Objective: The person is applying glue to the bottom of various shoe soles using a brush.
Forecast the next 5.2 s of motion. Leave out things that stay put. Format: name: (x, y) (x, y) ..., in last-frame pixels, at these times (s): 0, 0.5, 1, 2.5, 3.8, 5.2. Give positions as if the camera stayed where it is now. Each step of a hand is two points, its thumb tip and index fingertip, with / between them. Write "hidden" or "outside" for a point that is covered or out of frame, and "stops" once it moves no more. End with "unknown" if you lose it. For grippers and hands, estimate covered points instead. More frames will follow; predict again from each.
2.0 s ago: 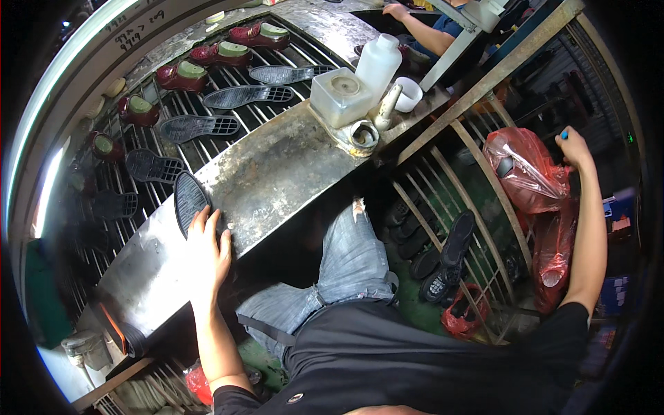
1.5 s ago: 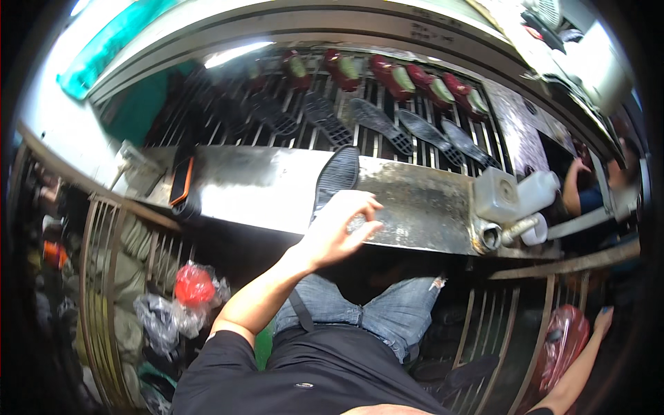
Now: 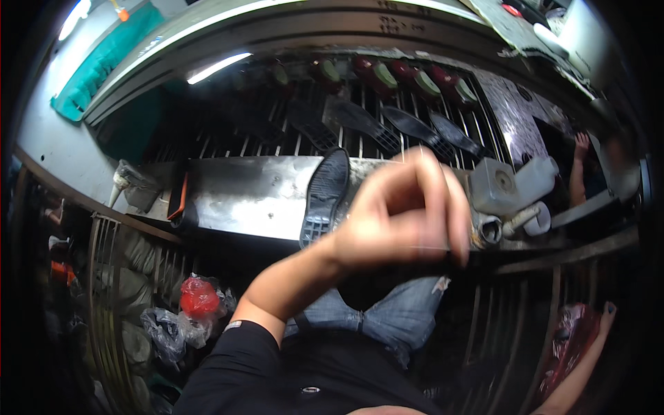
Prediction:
left hand: (419, 224)/(422, 204) (345, 137)/(351, 148) (345, 136)/(351, 146) (350, 136)/(356, 146) stops

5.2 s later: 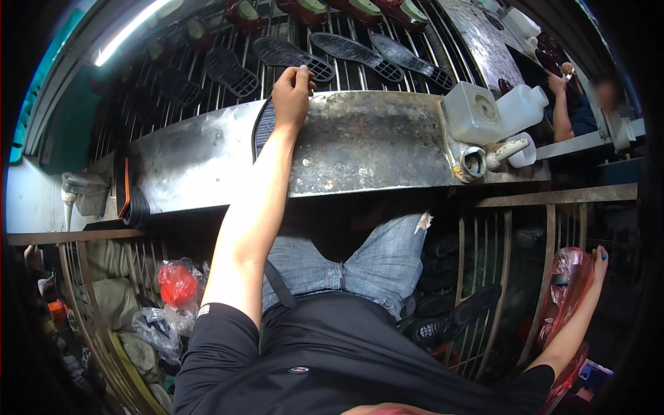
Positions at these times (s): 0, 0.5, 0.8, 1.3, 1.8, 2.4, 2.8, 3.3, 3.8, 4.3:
small blue-handled glue brush: (604, 255) (606, 260) (619, 249) (625, 256) (630, 263) (608, 270) (627, 266) (617, 260) (620, 265) (607, 264)
right hand: (604, 253)/(603, 250) (603, 253)/(603, 250) (599, 232)/(598, 227) (538, 120)/(533, 118) (612, 244)/(611, 243) (600, 252)/(600, 251) (607, 255)/(605, 252) (605, 254)/(604, 254) (604, 262)/(606, 255) (603, 253)/(604, 251)

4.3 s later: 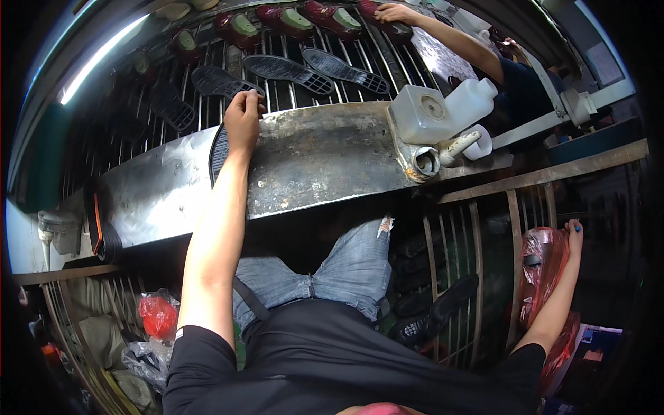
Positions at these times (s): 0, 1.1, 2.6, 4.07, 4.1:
left hand: (252, 92)/(260, 99) (251, 90)/(259, 100) (346, 413)/(358, 405) outside outside

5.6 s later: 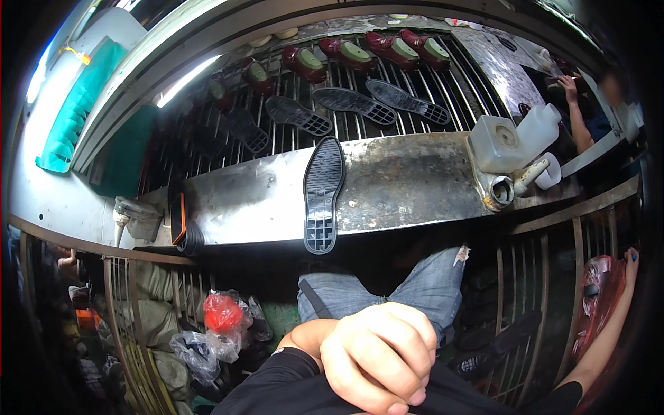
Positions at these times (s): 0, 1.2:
left hand: outside (190, 218)/(170, 216)

